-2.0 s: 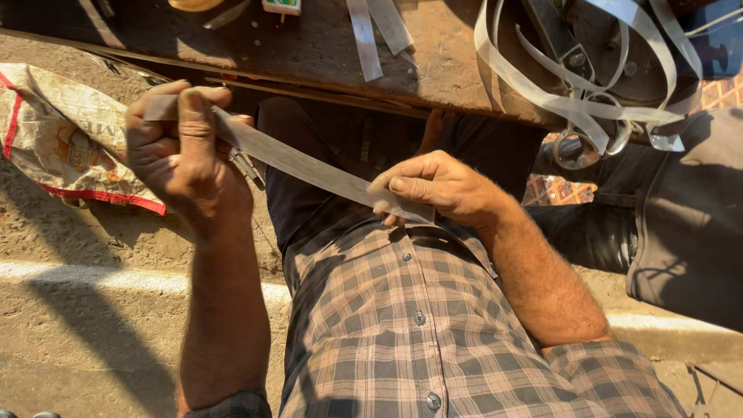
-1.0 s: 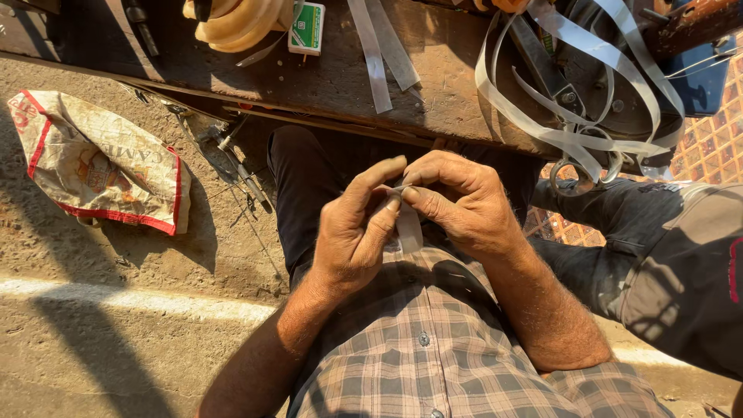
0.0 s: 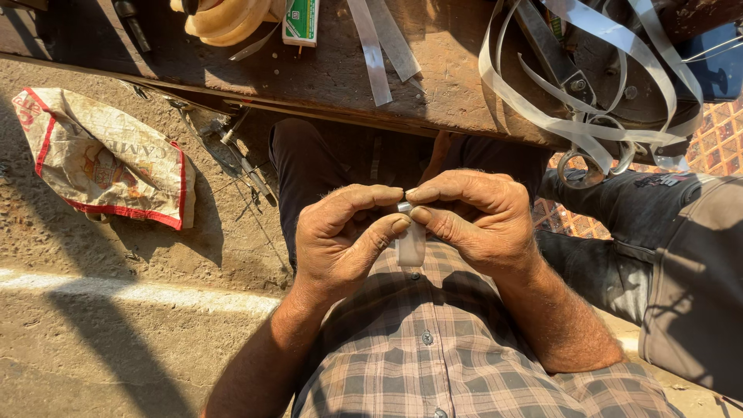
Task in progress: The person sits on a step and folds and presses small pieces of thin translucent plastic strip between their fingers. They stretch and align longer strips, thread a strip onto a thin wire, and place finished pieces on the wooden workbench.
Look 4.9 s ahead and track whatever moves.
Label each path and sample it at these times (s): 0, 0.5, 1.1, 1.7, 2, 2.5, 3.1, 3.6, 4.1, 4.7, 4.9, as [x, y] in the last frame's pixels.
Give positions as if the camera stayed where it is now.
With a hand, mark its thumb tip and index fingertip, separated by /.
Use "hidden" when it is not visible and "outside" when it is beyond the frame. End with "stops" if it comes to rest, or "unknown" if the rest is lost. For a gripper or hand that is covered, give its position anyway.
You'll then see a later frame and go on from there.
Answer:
translucent plastic strip: [410, 242] [412, 243] [408, 222] [410, 201] [416, 249] [427, 251] [390, 231] [439, 205] [489, 261] [503, 281] [533, 311]
left hand: [402, 221]/[398, 194] [401, 228]/[401, 214] [411, 211]/[405, 199] [395, 205]/[393, 205] [417, 213]/[424, 210] [429, 228]/[424, 222] [335, 183]/[336, 169] [408, 199]/[415, 179] [461, 246]/[480, 238] [463, 243]/[470, 233] [502, 276]/[509, 270]
right hand: [420, 218]/[415, 198] [420, 219]/[415, 206] [418, 204]/[413, 192] [435, 185]/[425, 168] [434, 222]/[425, 208] [439, 210]/[431, 199] [432, 203]/[419, 173] [458, 225]/[454, 207] [495, 270]/[500, 248] outside outside

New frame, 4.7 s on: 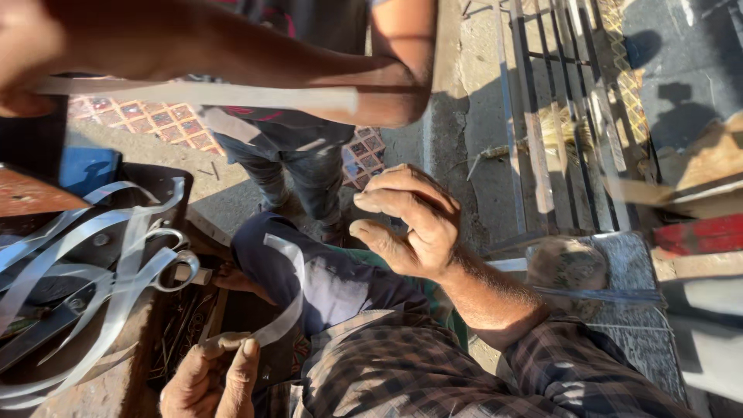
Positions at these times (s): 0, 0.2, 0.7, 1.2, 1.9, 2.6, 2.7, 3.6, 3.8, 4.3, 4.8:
translucent plastic strip: [295, 296] [306, 285] [297, 272] [328, 246] [339, 190] [337, 206] [341, 197] [353, 206] [356, 205] [343, 216] [344, 219]
thin wooden stick: hidden [632, 172] [522, 202] [404, 253] [402, 216] [448, 183] [459, 182] [516, 166] stops
left hand: [250, 349]/[243, 341] [266, 327]/[261, 321] [279, 295]/[266, 277] [326, 254]/[305, 232] [343, 227]/[339, 203] [311, 220]/[313, 208] [310, 219]/[311, 208] [318, 215]/[320, 206] [323, 218]/[323, 208] [316, 218]/[319, 211] [312, 222]/[313, 214]
right hand: [351, 228]/[365, 199] [427, 265]/[451, 231] [438, 223]/[432, 202] [393, 259]/[397, 241] [389, 212]/[385, 209] [369, 210]/[376, 194] [370, 210]/[377, 192] [417, 192]/[422, 181] [429, 192]/[435, 184] [419, 196]/[424, 187] [417, 196]/[423, 190]

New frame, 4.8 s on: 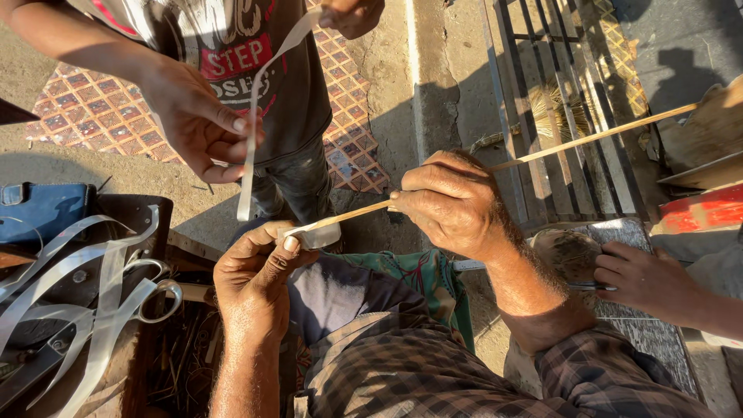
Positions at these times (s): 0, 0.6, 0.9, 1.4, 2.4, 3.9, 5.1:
translucent plastic strip: [322, 235] [324, 235] [316, 242] [281, 218] [321, 249] [299, 222] [324, 215]
thin wooden stick: [493, 168] [488, 169] [422, 202] [403, 218] [381, 235] [376, 233] [374, 237]
left hand: [288, 241]/[289, 232] [296, 241]/[295, 229] [305, 253]/[289, 227] [289, 252]/[279, 231] [310, 272]/[310, 240] [309, 254]/[310, 231] [332, 257]/[330, 226]
right hand: [392, 206]/[397, 200] [417, 185]/[429, 186] [382, 215]/[391, 212] [370, 225]/[377, 224] [350, 249]/[349, 236] [348, 241]/[344, 234] [364, 248]/[363, 232]

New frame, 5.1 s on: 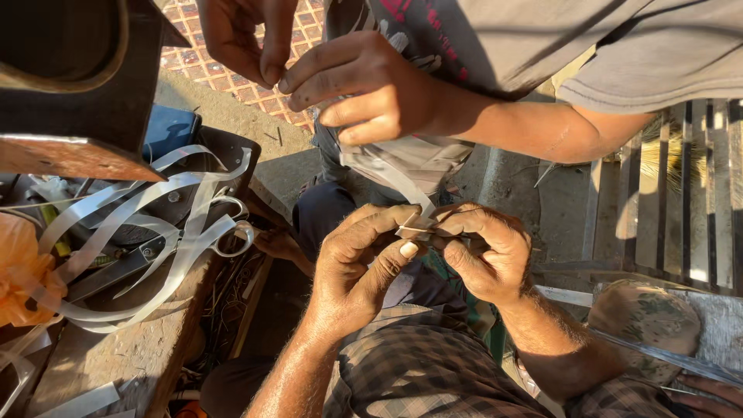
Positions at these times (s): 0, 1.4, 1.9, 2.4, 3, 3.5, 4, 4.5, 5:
translucent plastic strip: [412, 200] [416, 240] [412, 275] [410, 272] [432, 176] [407, 204] [406, 175] [394, 188] [410, 242]
thin wooden stick: [455, 236] [455, 241] [474, 243] [487, 249] [412, 215] [417, 211] [425, 219] [463, 228] [436, 230]
left hand: [414, 246]/[419, 214] [423, 261]/[428, 223] [411, 253]/[427, 221] [411, 248]/[425, 216] [402, 219]/[399, 196] [408, 215]/[408, 197] [398, 223]/[400, 211] [398, 229]/[396, 220] [392, 250]/[407, 228]
right hand: [441, 244]/[444, 228] [442, 251]/[450, 235] [450, 244]/[456, 234] [446, 243]/[455, 235] [430, 233]/[424, 234] [440, 210]/[434, 215] [411, 233]/[410, 219] [421, 229]/[419, 212] [430, 241]/[428, 227]

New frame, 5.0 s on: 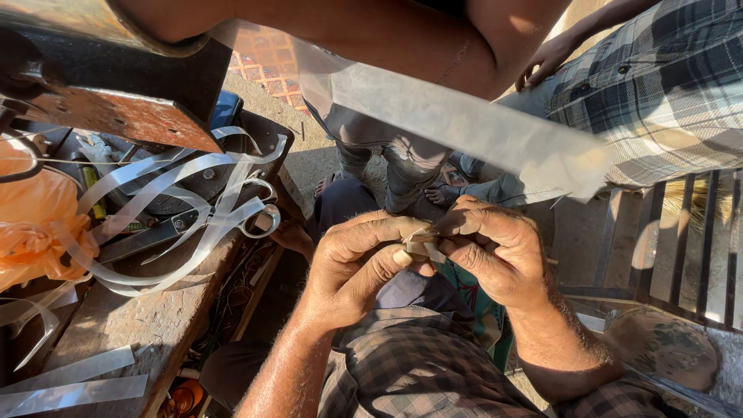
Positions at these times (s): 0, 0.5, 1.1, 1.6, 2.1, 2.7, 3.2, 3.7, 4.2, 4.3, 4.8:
translucent plastic strip: [425, 246] [421, 212] [389, 224] [409, 205] [513, 309] [588, 318] [626, 345] outside hidden hidden hidden
thin wooden stick: [453, 238] [492, 240] [482, 229] [445, 221] [471, 205] [510, 140] [618, 274] outside hidden hidden hidden
left hand: [407, 252]/[425, 232] [408, 248]/[409, 235] [385, 226]/[385, 214] [415, 210]/[413, 190] [449, 189]/[449, 179] [497, 119]/[493, 108] [563, 99]/[566, 61] [473, 200]/[475, 175] [328, 272]/[324, 267] [323, 289]/[318, 285] [318, 319]/[308, 311]
right hand: [445, 248]/[445, 234] [432, 256]/[449, 231] [418, 236]/[431, 217] [440, 226]/[448, 218] [473, 231]/[478, 206] [529, 199]/[535, 187] [584, 189]/[579, 180] outside outside outside [347, 327]/[340, 310]

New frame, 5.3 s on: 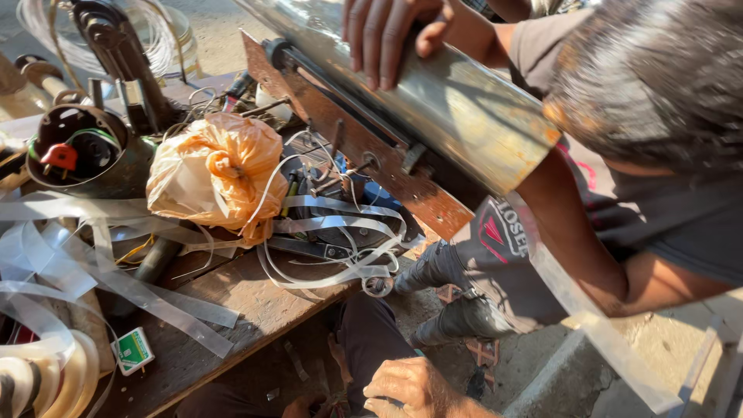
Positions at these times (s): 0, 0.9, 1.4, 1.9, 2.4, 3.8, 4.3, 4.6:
translucent plastic strip: [157, 304] [157, 304] [157, 304] [157, 304] [157, 304] [270, 319] [361, 337] [365, 356]
left hand: [348, 390]/[337, 382] [361, 380]/[349, 375] [371, 385]/[356, 376] [365, 389]/[351, 380] [357, 388]/[347, 380] [320, 387]/[311, 384] [369, 417]/[360, 415] [329, 374]/[312, 351]
right hand: [379, 398]/[380, 387] [387, 382]/[381, 370] [406, 376]/[403, 366] [389, 408]/[383, 396] [378, 403]/[373, 390] [333, 379]/[320, 370] [339, 346]/[322, 352] [344, 368]/[338, 386]

